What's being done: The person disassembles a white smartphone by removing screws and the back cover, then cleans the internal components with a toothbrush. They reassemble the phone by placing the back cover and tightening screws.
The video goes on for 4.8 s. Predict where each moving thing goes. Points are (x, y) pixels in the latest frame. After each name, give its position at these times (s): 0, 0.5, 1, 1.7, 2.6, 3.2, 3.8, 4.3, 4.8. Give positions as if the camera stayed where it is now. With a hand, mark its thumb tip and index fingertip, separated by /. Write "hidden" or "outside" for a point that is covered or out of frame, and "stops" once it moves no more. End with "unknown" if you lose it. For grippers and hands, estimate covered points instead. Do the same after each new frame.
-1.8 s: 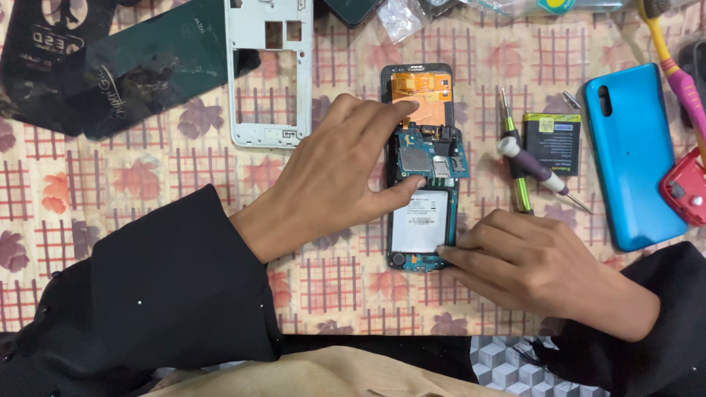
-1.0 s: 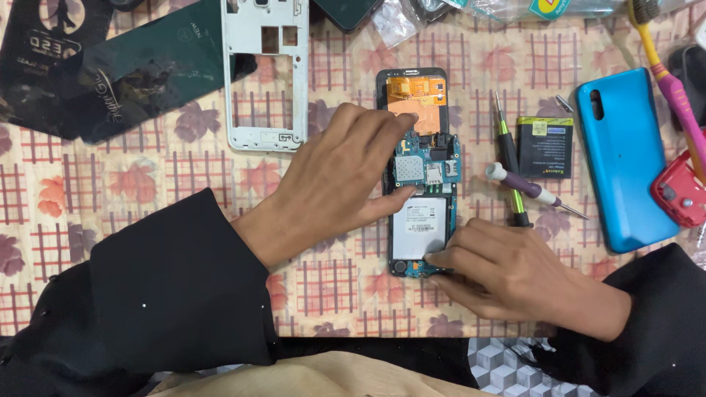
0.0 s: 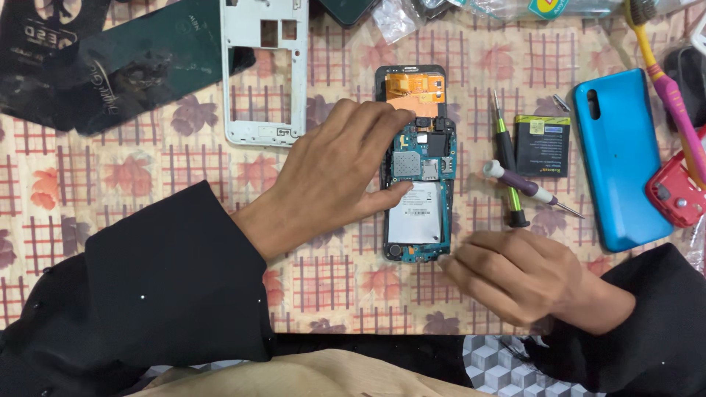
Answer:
blue main circuit board: (422, 152) (418, 154) (419, 155) (420, 156) (496, 254) (503, 247) stops
L-shaped blue circuit board: (427, 254) (403, 255) (402, 256) hidden (476, 291) (483, 292) stops
yellow and pink toothbrush: (664, 84) (664, 84) (664, 84) (664, 84) (660, 84) (658, 84) (497, 181) (532, 202) (570, 241)
purple and white screwdriver: (527, 187) (527, 187) (527, 187) (527, 187) (529, 190) (547, 154) stops
left hand: (408, 189)/(402, 113) (405, 190)/(399, 116) (405, 192)/(400, 115) (406, 193)/(401, 113) (429, 290)/(451, 217) (392, 269)/(398, 241) (388, 260)/(400, 232) (402, 261)/(399, 227) (396, 264)/(395, 221)
right hand: (451, 267)/(442, 253) (425, 257)/(414, 241) (431, 260)/(424, 243) (433, 280)/(425, 256) (492, 283)/(488, 228) (642, 111)/(670, 104) (518, 185)/(519, 172) (564, 210)/(556, 209) (556, 272)/(544, 228)

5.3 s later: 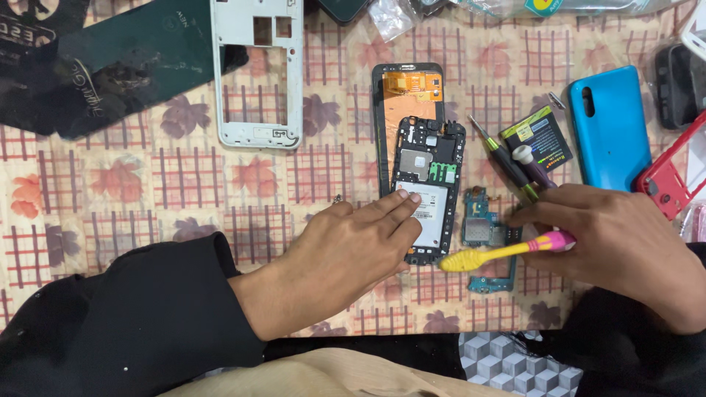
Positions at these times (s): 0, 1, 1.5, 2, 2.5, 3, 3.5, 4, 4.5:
blue main circuit board: (490, 226) (431, 163) (432, 165) (434, 166) (430, 168) (431, 165) (429, 162) (428, 165) (424, 165)
L-shaped blue circuit board: (492, 285) (492, 285) (492, 285) (492, 285) (492, 285) (492, 285) (478, 291) (429, 277) (409, 278)
yellow and pink toothbrush: (549, 241) (494, 184) (490, 196) (488, 196) (523, 188) (533, 186) (494, 303) (454, 304) (443, 315)
left hand: (398, 259)/(400, 222) (386, 247)/(400, 226) (407, 203)/(415, 160) (390, 194)/(412, 135) (410, 197)/(410, 131) (412, 199)/(410, 132) (410, 191)/(411, 125) stops
right hand: (538, 270)/(516, 220) (458, 195)/(465, 165) (469, 202)/(457, 167) (466, 200)/(457, 166) (524, 188)/(509, 160) (551, 199)/(540, 183) (505, 313)/(492, 276) (451, 299)/(447, 260) (443, 288)/(439, 259)

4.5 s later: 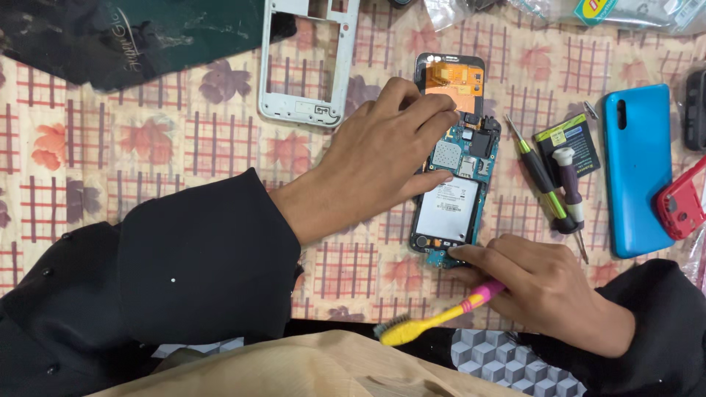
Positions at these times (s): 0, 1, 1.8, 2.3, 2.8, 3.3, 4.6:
L-shaped blue circuit board: (447, 258) (448, 247) (450, 238) (456, 239) (458, 240) (459, 239) (462, 246)
white phone housing frame: (309, 35) (309, 35) (309, 35) (309, 35) (309, 35) (309, 35) (327, 17)
yellow and pink toothbrush: (483, 294) (471, 280) (468, 275) (508, 289) (517, 260) (512, 245) (618, 172)
left hand: (442, 182)/(448, 114) (431, 243)/(444, 119) (433, 245)/(443, 121) (437, 244)/(445, 123) (432, 249)/(446, 125) (435, 249)/(446, 125) (333, 141)/(362, 33)
right hand: (459, 278)/(460, 249) (467, 270)/(454, 240) (467, 267)/(451, 234) (471, 262)/(472, 240) (498, 221)/(499, 202) (493, 223)/(492, 193) (592, 161)/(613, 144)

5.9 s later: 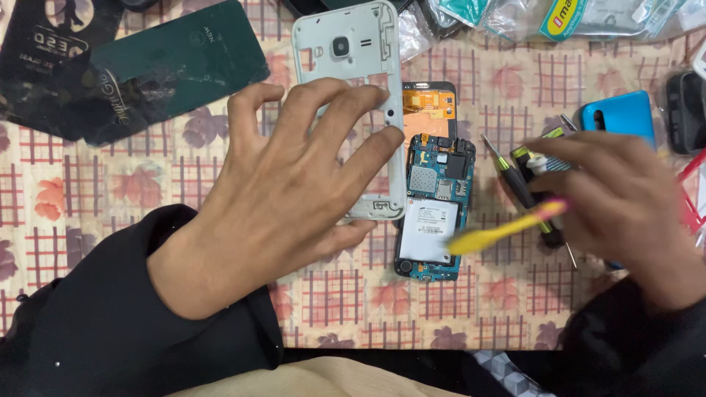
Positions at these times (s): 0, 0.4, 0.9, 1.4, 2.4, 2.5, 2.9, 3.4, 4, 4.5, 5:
black phone chassis with white label: (435, 207) (435, 207) hidden hidden (440, 203) (441, 206) (444, 206) (446, 205) (440, 203) (446, 223) (449, 244)
white phone housing frame: (351, 112) (425, 215) (422, 199) (427, 204) (437, 199) (438, 202) (447, 201) (443, 201) (437, 198) (446, 219) (449, 243)
yellow and pink toothbrush: (555, 207) (623, 103) (617, 105) (590, 110) stops
left hand: (369, 226)/(386, 134) (411, 300)/(453, 230) (412, 285)/(449, 213) (405, 292)/(446, 228) (392, 252)/(421, 218) (392, 254)/(421, 220) (390, 259)/(416, 227) (429, 264)/(426, 199) (417, 230)/(424, 176) (435, 209)/(423, 162) (435, 234)/(428, 218)
right hand: (552, 182)/(552, 183) (641, 133)/(631, 111) (610, 121)/(627, 100) (588, 128)/(608, 102) (463, 170)/(470, 129) (458, 170)/(470, 130) (465, 176)/(481, 133) (460, 177)/(474, 128) (454, 177)/(470, 131) (474, 202)/(484, 157) (491, 196)/(475, 186)

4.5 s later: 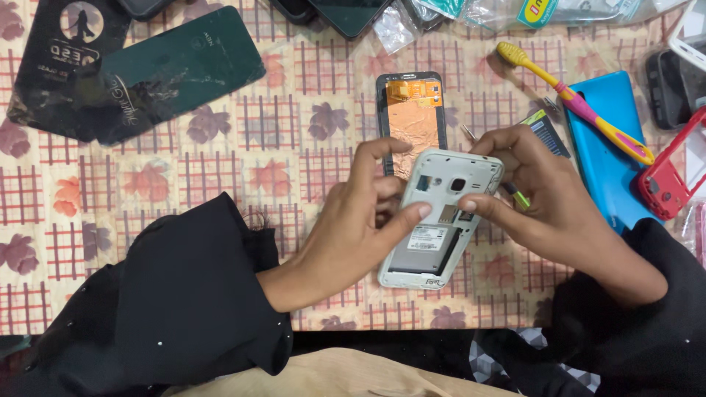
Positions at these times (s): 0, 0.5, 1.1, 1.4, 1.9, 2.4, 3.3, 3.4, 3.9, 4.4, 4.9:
black phone chassis with white label: (436, 223) (441, 246) (449, 244) (455, 242) (455, 229) (439, 213) (442, 217) (443, 218) (430, 218) (426, 209) (444, 247)
white phone housing frame: (440, 218) (444, 242) (453, 245) (455, 246) (455, 231) (439, 215) (454, 238) (439, 203) (428, 212) (425, 203) (447, 243)
left hand: (427, 209)/(414, 163) (429, 234)/(422, 218) (446, 269)/(452, 229) (454, 329)/(465, 322) (444, 303)/(459, 292) (445, 289)/(459, 267) (434, 251)/(410, 229) (415, 201)/(400, 187) (405, 178)/(393, 185) (401, 170)/(407, 154) (433, 232)/(438, 190)
right hand: (467, 201)/(475, 156) (484, 194)/(468, 184) (504, 256)/(499, 220) (523, 330)/(529, 309) (505, 303)/(514, 280) (483, 292)/(484, 264) (504, 235)/(521, 189) (493, 223)/(489, 182) (462, 223)/(457, 212) (467, 212)/(460, 169) (478, 209)/(471, 172)

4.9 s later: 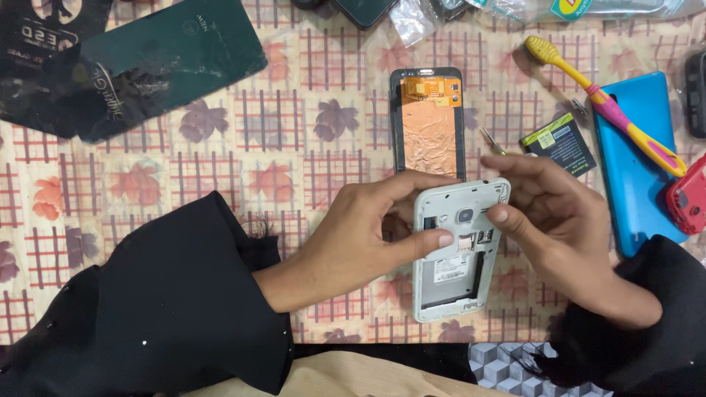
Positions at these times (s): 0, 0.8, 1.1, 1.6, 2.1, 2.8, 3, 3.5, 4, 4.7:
black phone chassis with white label: (455, 253) (451, 268) (452, 265) (455, 259) (465, 225) (476, 188) (467, 138) (460, 138) (457, 143) (455, 146)
white phone housing frame: (458, 248) (454, 264) (483, 289) (455, 263) (521, 236) (483, 174) (467, 132) (460, 135) (457, 141) (455, 144)
left hand: (445, 238)/(451, 193) (451, 250)/(457, 214) (471, 327)/(477, 280) (464, 339)/(481, 330) (467, 285)/(465, 244) (444, 249)/(436, 238) (423, 197)/(430, 176) (398, 100)/(403, 80) (405, 104)/(395, 87) (403, 111)/(388, 86)
right hand: (491, 214)/(484, 174) (503, 222)/(487, 212) (525, 284)/(512, 265) (511, 338)/(523, 322) (528, 240)/(528, 221) (479, 243)/(471, 223) (503, 209)/(496, 168) (494, 194)/(498, 122) (492, 197)/(496, 131) (493, 200)/(492, 133)

